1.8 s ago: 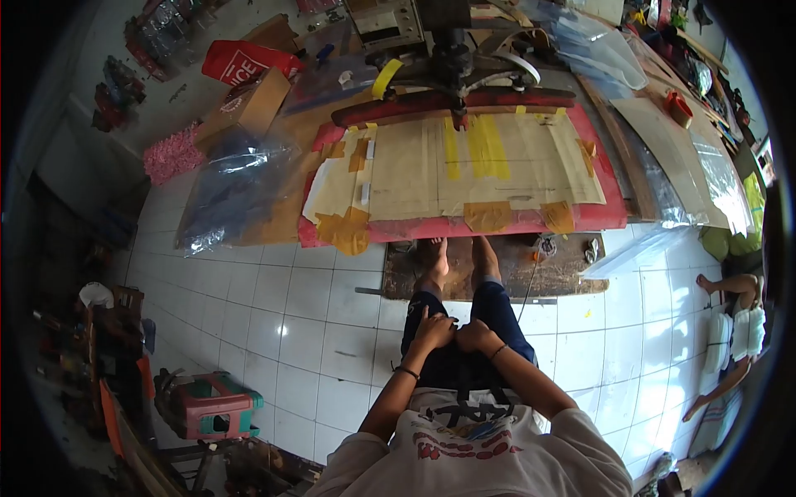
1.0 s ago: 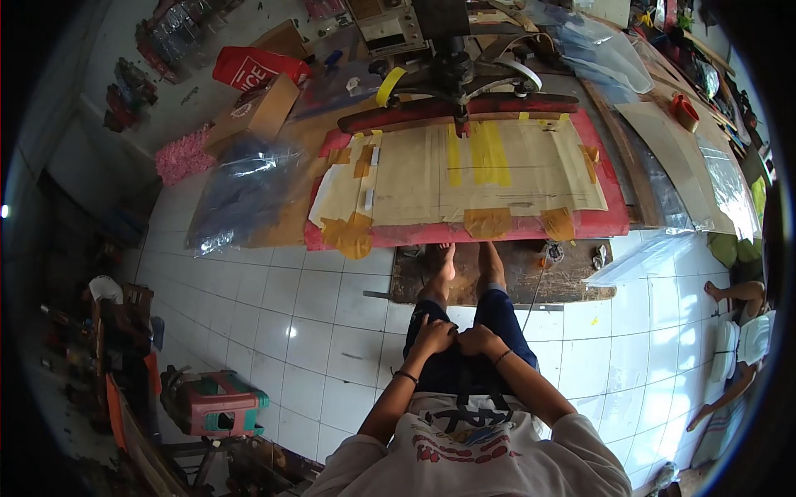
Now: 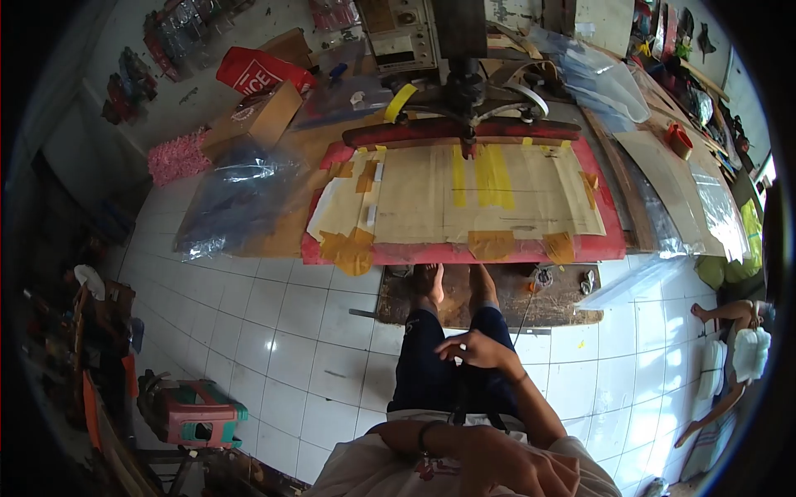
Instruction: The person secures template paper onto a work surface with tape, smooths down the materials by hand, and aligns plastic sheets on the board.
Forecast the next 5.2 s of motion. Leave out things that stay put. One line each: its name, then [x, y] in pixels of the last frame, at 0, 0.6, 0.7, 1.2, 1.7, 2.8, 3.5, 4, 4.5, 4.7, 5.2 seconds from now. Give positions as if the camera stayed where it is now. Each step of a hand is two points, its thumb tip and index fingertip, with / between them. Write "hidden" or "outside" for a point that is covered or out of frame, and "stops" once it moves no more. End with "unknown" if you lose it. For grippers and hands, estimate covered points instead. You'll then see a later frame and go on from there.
clear plastic sheet: [473, 203] [473, 203] [473, 203] [473, 203] [473, 203] [509, 201] [221, 187] [243, 192] [237, 202] stops
clear plastic sheet: hidden hidden hidden hidden hidden hidden hidden hidden [648, 220] [659, 220] [665, 207]
left hand: outside outside [476, 496]/outside outside [376, 494]/[392, 495] [463, 198]/[445, 184] [178, 180]/[183, 170] [238, 197]/[233, 196] [621, 235]/[623, 225] [636, 219]/[632, 210] [641, 222]/[640, 202]
right hand: [452, 355]/[437, 350] [495, 220]/[496, 189] [496, 220]/[496, 189] [500, 218]/[499, 188] [510, 224]/[506, 193] [567, 242]/[564, 224] [644, 201]/[642, 187] [653, 197]/[663, 193] [649, 196]/[660, 194] [656, 201]/[669, 205] [627, 155]/[629, 141]

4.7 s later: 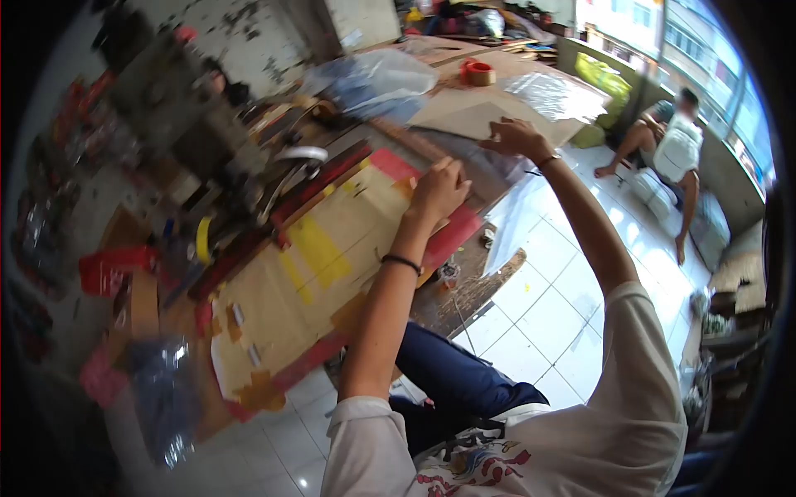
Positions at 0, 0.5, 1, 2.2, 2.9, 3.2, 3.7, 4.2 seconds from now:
clear plastic sheet: [495, 159] [493, 144] [481, 141] [464, 185] [422, 325] [384, 360] [366, 298] [526, 206]
left hand: [467, 182]/[458, 178] [475, 180]/[463, 163] [472, 178]/[466, 164] [416, 148]/[424, 147] [366, 309]/[360, 278] [330, 356]/[341, 328] [312, 342]/[283, 330] [475, 105]/[471, 101]
right hand: [480, 147]/[497, 138] [430, 130]/[425, 116] [416, 129]/[414, 121] [425, 155]/[413, 145] [371, 290]/[357, 289] [356, 343]/[343, 344] [498, 194]/[490, 182] [610, 319]/[614, 307]

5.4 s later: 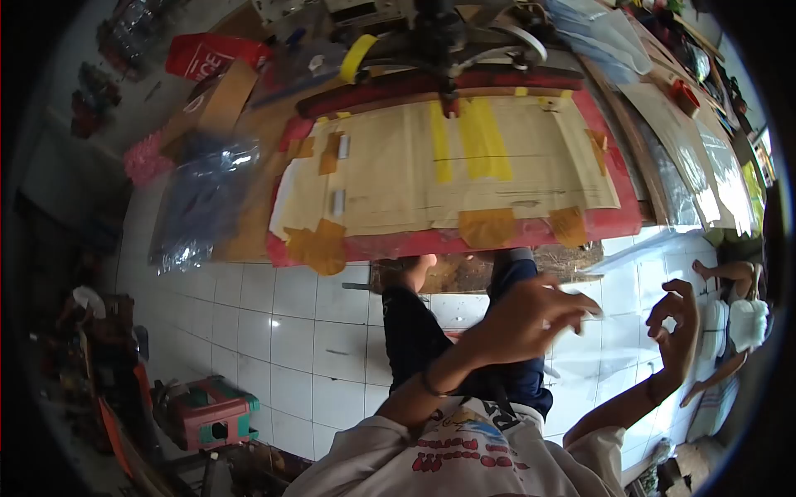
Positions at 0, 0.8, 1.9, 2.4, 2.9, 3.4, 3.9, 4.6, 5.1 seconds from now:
clear plastic sheet: [603, 317] [461, 197] [451, 192] [459, 187] [453, 182] [453, 178] stops
left hand: [580, 316]/[593, 312] [398, 170]/[387, 136] [378, 134]/[355, 109] [379, 136]/[359, 112] [367, 139]/[359, 123] [369, 138]/[373, 131] [358, 161]/[359, 146] [357, 226]/[336, 186] [455, 351]/[450, 338]
right hand: [646, 330]/[660, 306] [525, 162]/[514, 138] [502, 112]/[497, 97] [510, 106]/[507, 99] [508, 103]/[511, 100] [518, 119]/[515, 113] [514, 126]/[512, 116] [465, 347]/[468, 340] [460, 340]/[465, 336]

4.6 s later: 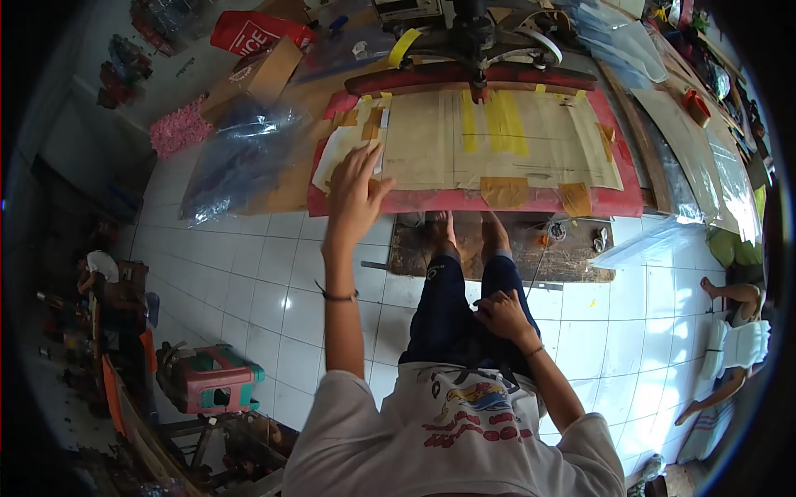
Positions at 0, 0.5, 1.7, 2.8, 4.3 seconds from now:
left hand: [394, 180]/[379, 144] [467, 323]/[463, 310] [468, 318]/[460, 313] [267, 333]/[259, 286] [173, 293]/[165, 200]
right hand: [477, 316]/[480, 311] [472, 314]/[477, 311] [472, 313]/[479, 310] [666, 268]/[671, 256] [510, 151]/[511, 123]

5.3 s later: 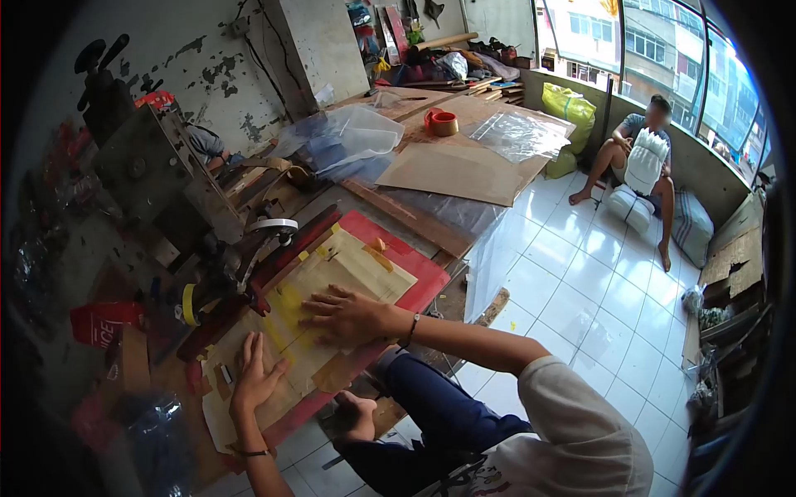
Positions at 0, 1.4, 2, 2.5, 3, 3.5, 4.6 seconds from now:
left hand: [286, 362]/[258, 333] [293, 366]/[289, 349] [290, 362]/[279, 341] [267, 362]/[267, 354] [275, 365]/[267, 356] [280, 364]/[275, 345] [279, 359]/[272, 343]
right hand: [320, 343]/[303, 320] [325, 322]/[312, 311] [327, 320]/[306, 306] [329, 298]/[326, 296] [334, 290]/[334, 290] [330, 298]/[332, 295] [329, 303]/[326, 297]

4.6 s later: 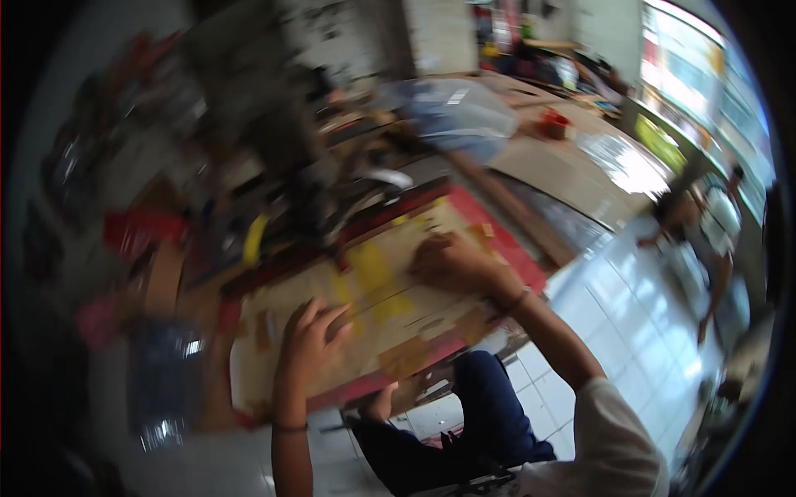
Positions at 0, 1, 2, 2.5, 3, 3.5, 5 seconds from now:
clear plastic sheet: [379, 308] [352, 332] [352, 336] [351, 331] [349, 331] [346, 332] [372, 332]
left hand: [347, 327]/[343, 306] [343, 337]/[335, 334] [337, 334]/[313, 320] [356, 336]/[328, 320] [339, 340]/[311, 327] [336, 341]/[309, 328] [328, 318]/[301, 300]
right hand: [423, 279]/[419, 271] [377, 317]/[353, 306] [385, 316]/[354, 302] [380, 315]/[355, 301] [382, 315]/[354, 302] [382, 318]/[354, 305] [396, 278]/[384, 256]

